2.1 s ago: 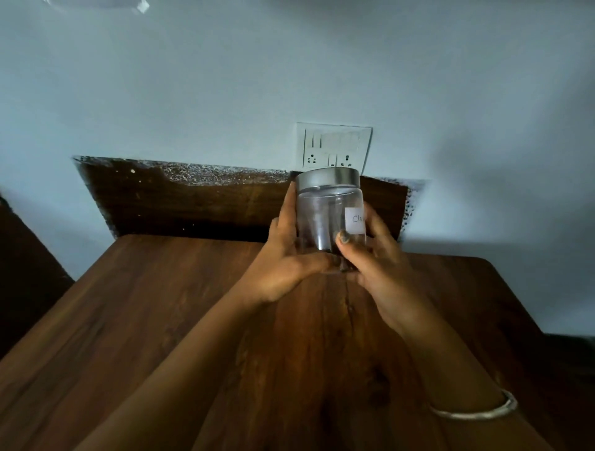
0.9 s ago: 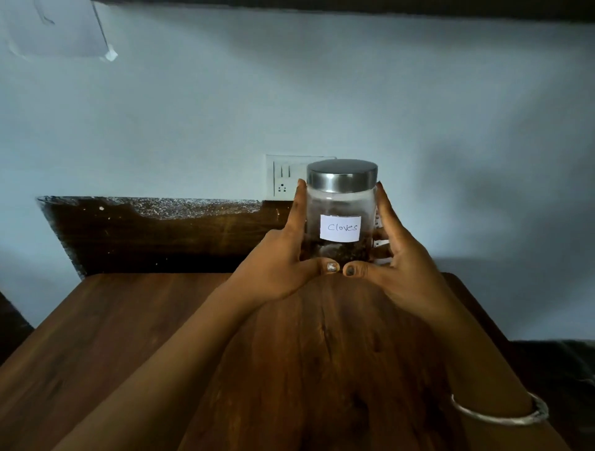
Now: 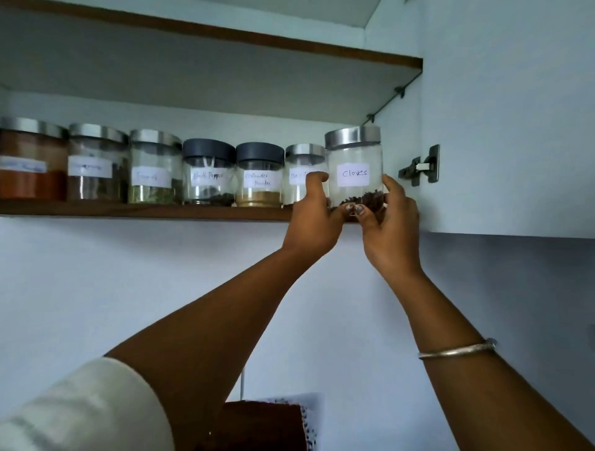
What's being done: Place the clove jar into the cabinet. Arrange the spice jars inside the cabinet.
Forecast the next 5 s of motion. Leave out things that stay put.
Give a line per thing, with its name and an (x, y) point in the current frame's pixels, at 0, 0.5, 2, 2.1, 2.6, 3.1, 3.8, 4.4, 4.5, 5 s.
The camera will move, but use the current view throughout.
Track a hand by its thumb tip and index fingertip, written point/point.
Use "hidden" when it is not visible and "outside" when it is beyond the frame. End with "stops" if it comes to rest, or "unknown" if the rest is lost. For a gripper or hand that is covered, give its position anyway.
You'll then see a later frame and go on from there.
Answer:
dark-lidded garam masala jar: outside outside outside outside outside outside outside (28, 181) (32, 181) (34, 183)
left hand: (346, 204)/(328, 175) (351, 203)/(342, 179) (320, 258)/(321, 202) (293, 259)/(296, 204) (28, 235)/(55, 186) outside outside outside outside/(1, 150) outside/(7, 157)
right hand: (360, 207)/(383, 174) (362, 203)/(373, 174) (313, 237)/(334, 193) (284, 243)/(305, 195) (5, 229)/(49, 167) outside outside (20, 155)/(9, 151) (29, 156)/(15, 154) (34, 163)/(23, 161)

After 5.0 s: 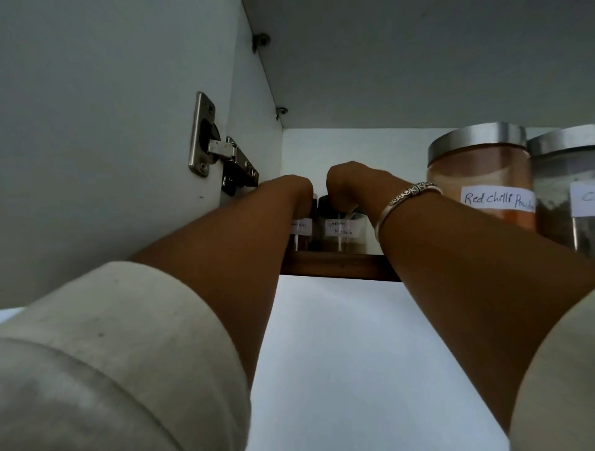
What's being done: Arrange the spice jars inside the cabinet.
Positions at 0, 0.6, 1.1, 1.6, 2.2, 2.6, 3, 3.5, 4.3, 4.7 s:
red chilli powder jar: (483, 184) (483, 184) (483, 184) (495, 205) (430, 222) (403, 229) (401, 230) (406, 230) (453, 223) (453, 223)
steel-lidded cinnamon jar: (567, 191) (567, 191) (567, 191) (578, 202) (503, 219) (463, 226) (444, 228) (447, 227) (495, 223) (495, 223)
left hand: (295, 205)/(298, 197) (302, 205)/(302, 189) (374, 160)/(365, 142) (517, 136)/(498, 133) (442, 178)/(425, 169) (421, 195)/(398, 192) (406, 215)/(398, 210) (410, 210)/(400, 210) (452, 224)/(436, 191) outside/(576, 128)
right hand: (339, 203)/(344, 200) (318, 210)/(322, 186) (395, 150)/(385, 136) (570, 138)/(556, 130) (480, 176)/(504, 172) (437, 196)/(459, 194) (436, 218)/(425, 208) (443, 220)/(433, 215) (452, 219)/(435, 183) outside/(593, 122)

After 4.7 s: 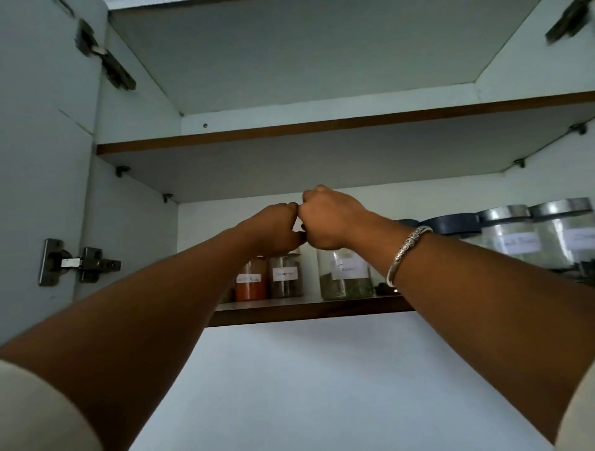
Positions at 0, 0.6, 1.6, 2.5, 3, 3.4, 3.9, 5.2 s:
steel-lidded fennel jar: (345, 267) (343, 262) (327, 270) (322, 270) (327, 269) stops
dark-lidded black pepper jar: (395, 260) (392, 260) (361, 266) stops
dark-lidded coriander powder jar: (454, 230) (454, 230) (454, 230) (454, 230) (454, 230) (454, 230) (454, 230) (417, 261)
steel-lidded black pepper jar: (510, 234) (510, 234) (510, 234) (510, 234) (510, 234) (510, 234) (510, 234) (482, 259)
left hand: (308, 235)/(302, 217) (332, 225)/(344, 215) (320, 245)/(323, 241) (312, 251)/(313, 247) (324, 254)/(323, 232) (341, 272)/(342, 249) (434, 243)/(418, 217) (409, 236)/(407, 227)
right hand: (299, 226)/(300, 217) (385, 225)/(384, 222) (360, 249)/(367, 251) (358, 260)/(355, 258) (357, 259)/(348, 237) (352, 265)/(346, 242) (427, 221)/(422, 207) (458, 230)/(469, 229)

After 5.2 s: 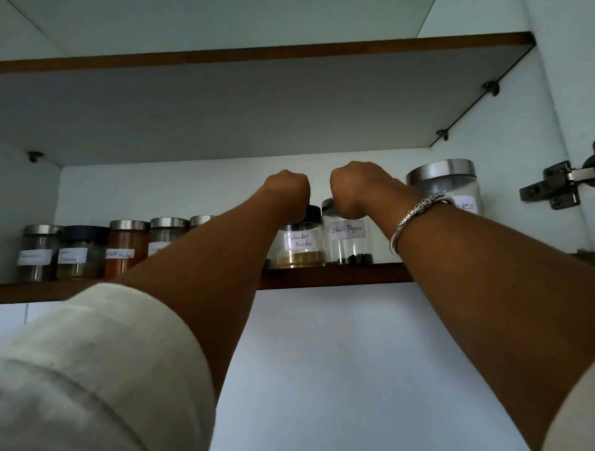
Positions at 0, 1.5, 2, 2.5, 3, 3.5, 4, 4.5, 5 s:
steel-lidded cloves jar: (446, 195) (446, 195) (444, 215) (392, 230) (378, 236) (375, 235) stops
steel-lidded black pepper jar: (347, 232) (333, 233) stops
left hand: (295, 208)/(299, 199) (327, 209)/(324, 199) (345, 233)/(327, 258) (334, 240)/(322, 257) (334, 237)/(320, 257) (334, 237)/(321, 257) (341, 235)/(324, 258) (228, 237)/(211, 266) outside
right hand: (345, 202)/(350, 200) (339, 238)/(326, 207) (413, 167)/(430, 144) (399, 212)/(390, 205) (395, 223)/(378, 217) (392, 233)/(366, 206) (373, 221)/(350, 194) (261, 262)/(270, 239) (100, 280)/(109, 250)

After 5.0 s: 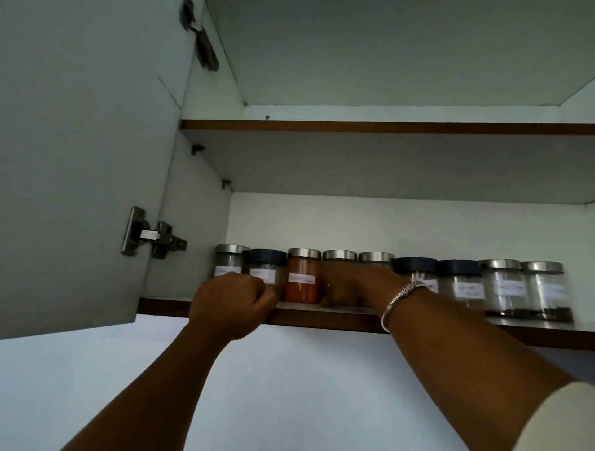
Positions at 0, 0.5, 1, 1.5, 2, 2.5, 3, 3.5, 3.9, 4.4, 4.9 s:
steel-lidded cinnamon jar: (339, 265) (339, 265) (339, 265) (339, 265) (339, 265) (339, 265) (339, 265) (339, 265) (339, 279) stops
steel-lidded fennel jar: (376, 261) (376, 261) (376, 261) (376, 261) (376, 261) (376, 261) (376, 261) (376, 261) (376, 261) (376, 261) (375, 273)
left hand: (274, 285)/(257, 307) (220, 283)/(203, 302) (220, 281)/(214, 292) (219, 284)/(225, 286) (221, 282)/(217, 305) (219, 282)/(223, 285) (264, 280)/(258, 293) (281, 282)/(276, 292) (280, 279)/(269, 300) (342, 287)/(329, 305) (429, 305)/(414, 309)
right hand: (318, 306)/(309, 277) (274, 276)/(266, 255) (270, 265)/(246, 253) (264, 275)/(247, 255) (243, 270)/(224, 250) (263, 263)/(250, 229) (304, 264)/(296, 254) (342, 268)/(325, 236) (335, 261)/(331, 251) (396, 265)/(377, 235) (405, 280)/(378, 244)

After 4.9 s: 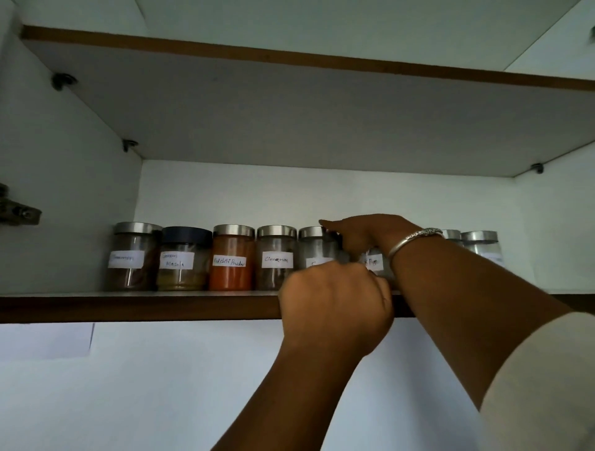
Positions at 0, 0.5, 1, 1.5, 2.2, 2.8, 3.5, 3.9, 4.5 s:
steel-lidded cloves jar: (482, 250) (482, 250) (482, 250) (482, 250) (482, 250) (482, 250) (501, 262) (546, 253) (546, 253)
dark-lidded coriander powder jar: (404, 259) (404, 259) (404, 259) (413, 255) (446, 253) stops
steel-lidded black pepper jar: (449, 239) (449, 239) (449, 239) (457, 244) (470, 253) (491, 255) stops
left hand: (375, 277)/(358, 286) (379, 266)/(358, 286) (414, 266)/(385, 286) (475, 275)/(454, 290) (530, 271)/(525, 292) (527, 269)/(517, 293) (518, 270)/(509, 296) (520, 273)/(504, 291) (587, 354)/(529, 295)
right hand: (350, 256)/(321, 219) (377, 252)/(360, 237) (406, 247)/(386, 211) (434, 252)/(397, 223) (464, 256)/(435, 240) (449, 247)/(433, 227) (494, 248)/(454, 225) (496, 286)/(489, 269) (569, 355)/(548, 281)

